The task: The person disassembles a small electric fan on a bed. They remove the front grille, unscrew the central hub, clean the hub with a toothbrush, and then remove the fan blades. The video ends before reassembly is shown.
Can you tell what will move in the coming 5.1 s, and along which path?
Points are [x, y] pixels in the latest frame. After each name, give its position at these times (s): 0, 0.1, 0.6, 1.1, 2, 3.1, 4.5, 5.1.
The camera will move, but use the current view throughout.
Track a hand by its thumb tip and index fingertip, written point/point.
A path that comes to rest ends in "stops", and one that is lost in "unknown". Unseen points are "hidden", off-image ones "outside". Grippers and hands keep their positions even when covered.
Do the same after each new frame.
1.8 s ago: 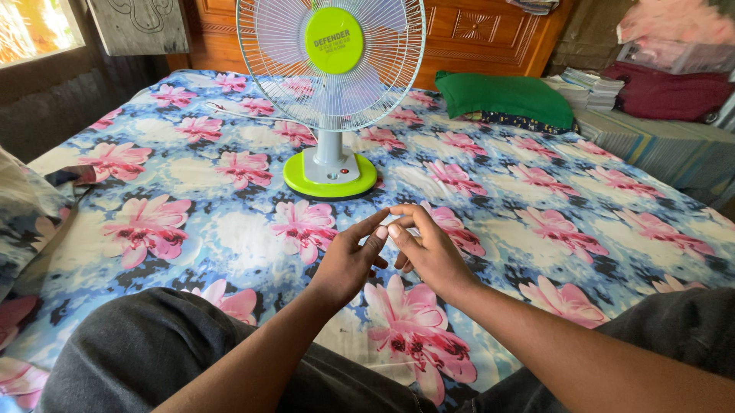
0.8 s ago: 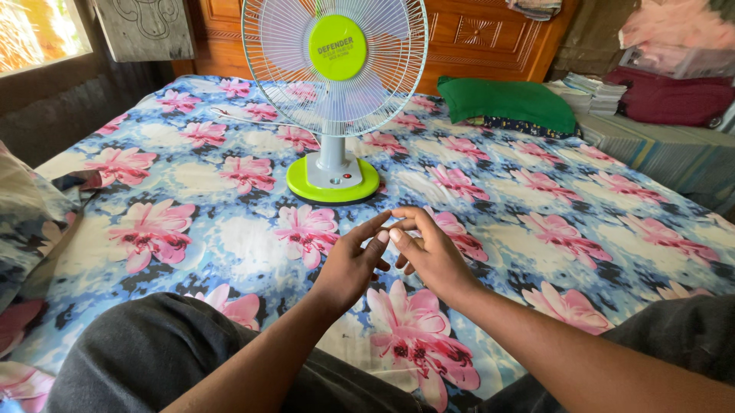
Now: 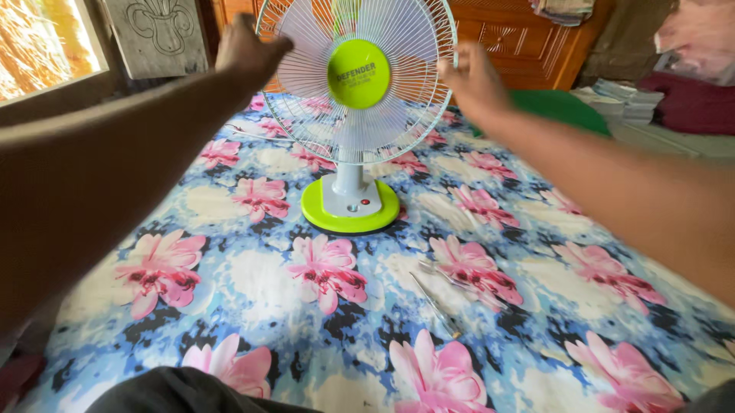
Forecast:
green and grey table fan: [355, 115] [358, 122] [352, 118] [359, 126] [372, 238] [356, 216] [358, 228] [358, 228]
front wire grille with green hub: [358, 73] [363, 83] [354, 83] [367, 115] [364, 351] [346, 289] [344, 302] [344, 302]
light blue plastic rim ring: [356, 64] [359, 76] [352, 65] [366, 58] [372, 329] [350, 275] [351, 286] [351, 286]
thin clear-handled screwdriver: [436, 306] [436, 306] [436, 306] [436, 306] hidden [440, 327] [423, 347] [427, 340]
left hand: [292, 44]/[249, 16] [297, 44]/[262, 23] [296, 23]/outside [275, 31]/outside [264, 263]/[289, 266] [238, 261]/[250, 272] [349, 335]/[355, 342] [352, 339]/[357, 345]
right hand: [440, 65]/[456, 51] [435, 42]/[448, 30] [444, 17]/[445, 8] [489, 31]/[485, 27] [475, 275]/[453, 284] [442, 293]/[438, 299] [427, 340]/[423, 357] [425, 345]/[432, 351]

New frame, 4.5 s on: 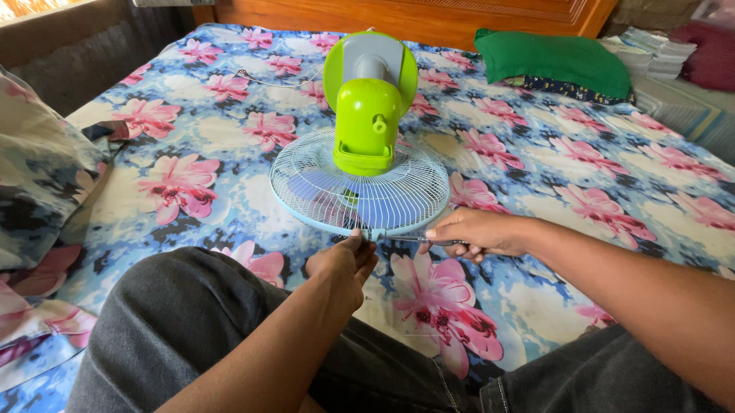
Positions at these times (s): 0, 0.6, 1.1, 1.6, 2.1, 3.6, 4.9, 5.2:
right hand: [431, 235]/[426, 254] [428, 244]/[434, 253] [429, 247]/[434, 242] [430, 250]/[438, 244] [434, 249]/[440, 243] [434, 243]/[432, 249] [435, 251]/[435, 240] [432, 247]/[434, 239]

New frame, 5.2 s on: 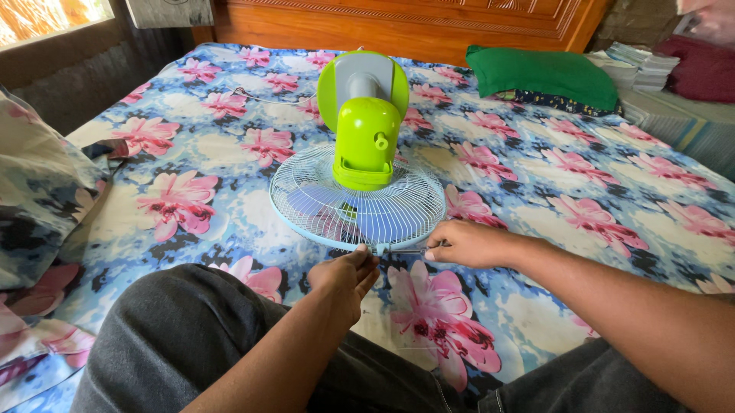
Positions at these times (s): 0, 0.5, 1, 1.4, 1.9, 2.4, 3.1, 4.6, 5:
thin clear-handled screwdriver: [430, 249] [428, 248] [429, 250] [429, 250] [429, 249] [428, 250] [423, 256] [458, 290] [467, 294]
left hand: [362, 247]/[366, 254] [363, 248]/[367, 253] [364, 247]/[367, 254] [363, 247]/[368, 254] [363, 248]/[368, 254] [363, 248]/[368, 255] [358, 246]/[363, 255] [329, 252]/[308, 269] [292, 211]/[299, 222]
right hand: [427, 260]/[429, 252] [427, 260]/[429, 245] [427, 260]/[430, 253] [423, 258]/[425, 254] [422, 263]/[423, 248] [420, 263]/[424, 253] [423, 277]/[426, 263] [434, 252]/[437, 267] [443, 220]/[438, 224]

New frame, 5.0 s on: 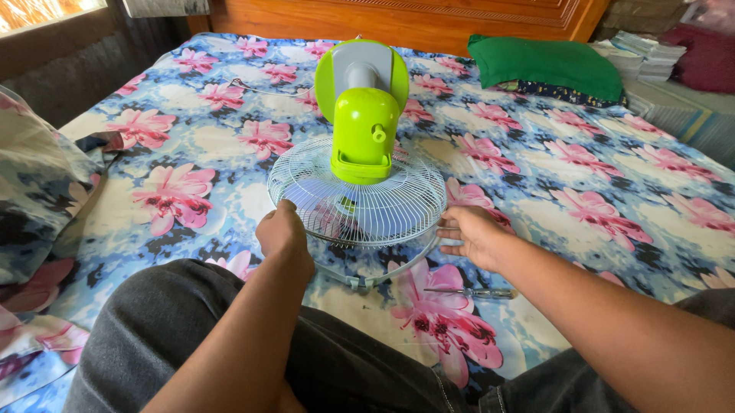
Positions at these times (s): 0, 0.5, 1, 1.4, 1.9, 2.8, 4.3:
green and grey table fan: [364, 137] [364, 137] [368, 134] [369, 123] [363, 74] [385, 16] [372, 32]
left hand: [289, 206]/[297, 217] [285, 211]/[287, 214] [285, 211]/[282, 218] [290, 200]/[293, 209] [269, 130]/[287, 130] outside [286, 206]/[282, 213]
right hand: [444, 214]/[439, 217] [453, 207]/[450, 210] [458, 211]/[450, 214] [459, 203]/[452, 207] [481, 129]/[472, 128] outside [441, 213]/[434, 216]

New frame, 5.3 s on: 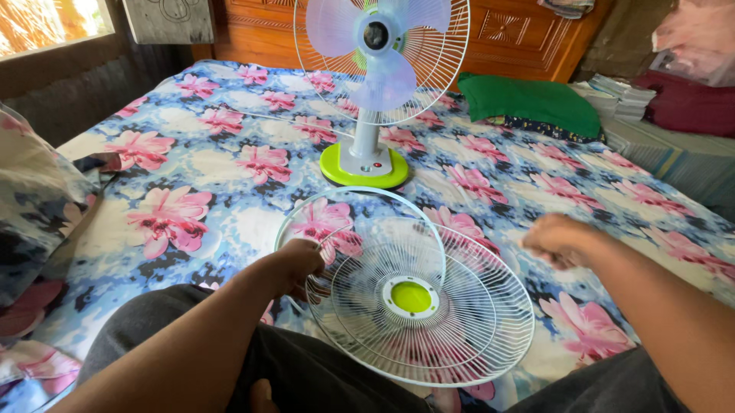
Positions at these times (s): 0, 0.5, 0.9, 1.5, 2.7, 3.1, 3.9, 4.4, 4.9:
front wire grille with green hub: [410, 298] [371, 265] [354, 250] [336, 194] [370, 267] [373, 267] [398, 275] [398, 278] [396, 284]
light blue plastic rim ring: [359, 255] [358, 251] [351, 266] [394, 228] [520, 224] stops
thin clear-handled screwdriver: [473, 261] [479, 225] [488, 297] [482, 275] [507, 284] [529, 283] [451, 248] [443, 253] [436, 261]
left hand: [322, 270]/[325, 262] [278, 234]/[277, 221] [257, 234]/[263, 227] [241, 223]/[234, 222] [283, 229]/[282, 228] [289, 239]/[292, 217] [423, 334]/[404, 298] [407, 327]/[394, 297] [399, 321]/[389, 307]
right hand: [516, 245]/[528, 247] [487, 208]/[486, 213] [457, 271]/[458, 268] [456, 247]/[462, 250] [474, 267]/[474, 249] [497, 254]/[506, 256] [457, 220]/[464, 236] [449, 229]/[454, 240] [438, 244]/[451, 255]

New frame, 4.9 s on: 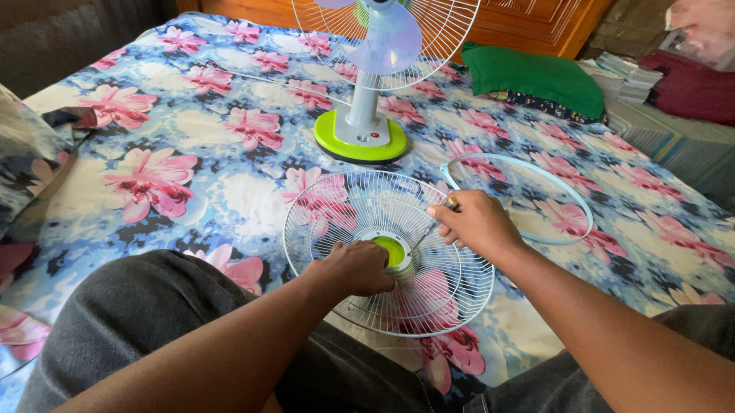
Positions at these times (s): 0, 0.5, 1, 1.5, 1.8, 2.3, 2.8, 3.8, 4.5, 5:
left hand: [389, 288]/[379, 274] [393, 295]/[380, 267] [392, 294]/[384, 262] stops
right hand: [432, 212]/[444, 223] [433, 213]/[438, 216] [426, 212]/[431, 209] [431, 211]/[437, 207] [416, 226]/[414, 212] [424, 218]/[423, 206] [421, 219]/[424, 206] [411, 204]/[420, 200] [412, 195]/[421, 195] [417, 201]/[415, 192]

